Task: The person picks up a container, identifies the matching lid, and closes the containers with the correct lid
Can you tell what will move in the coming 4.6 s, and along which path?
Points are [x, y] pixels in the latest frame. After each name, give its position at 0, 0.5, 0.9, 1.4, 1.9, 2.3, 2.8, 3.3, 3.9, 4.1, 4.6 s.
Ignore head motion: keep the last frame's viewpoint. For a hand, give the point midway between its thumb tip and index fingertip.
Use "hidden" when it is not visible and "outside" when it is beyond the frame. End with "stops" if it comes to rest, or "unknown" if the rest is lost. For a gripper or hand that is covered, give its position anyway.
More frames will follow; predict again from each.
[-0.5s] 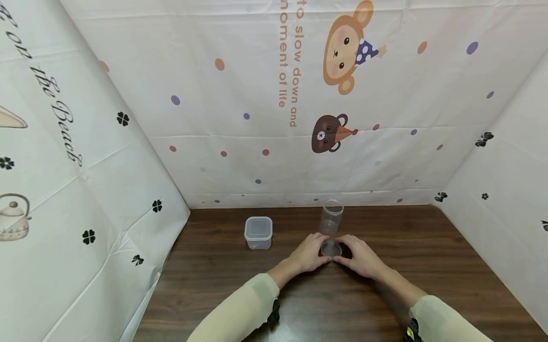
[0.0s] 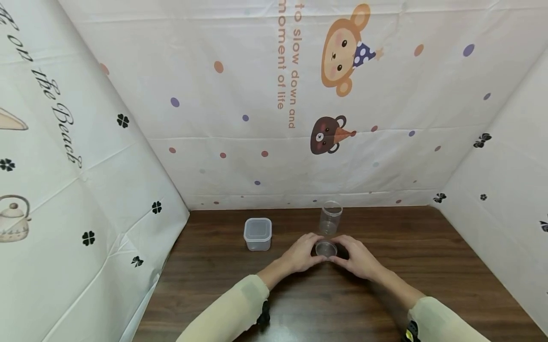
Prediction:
round translucent plastic lid: [326, 249] [322, 246] [321, 243] [320, 240] [319, 238] [320, 238] [320, 237] [319, 235] stops
left hand: [328, 250] [323, 246] [320, 243] [316, 239] [315, 239] [313, 239] [314, 238] [313, 235] stops
right hand: [333, 252] [330, 250] [330, 246] [330, 244] [330, 243] [331, 242] [332, 240] [331, 237] stops

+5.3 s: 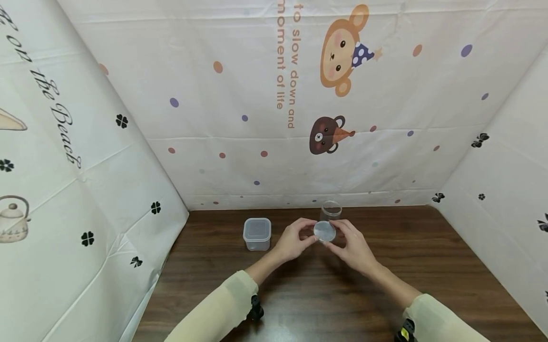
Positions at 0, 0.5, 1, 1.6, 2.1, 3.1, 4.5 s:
round translucent plastic lid: [325, 231] [325, 228] [326, 222] [327, 215] [329, 209] [332, 203] [333, 205]
left hand: [321, 232] [323, 230] [324, 224] [325, 216] [327, 211] [330, 205] [330, 206]
right hand: [329, 235] [330, 233] [331, 226] [334, 219] [336, 213] [341, 206] [341, 209]

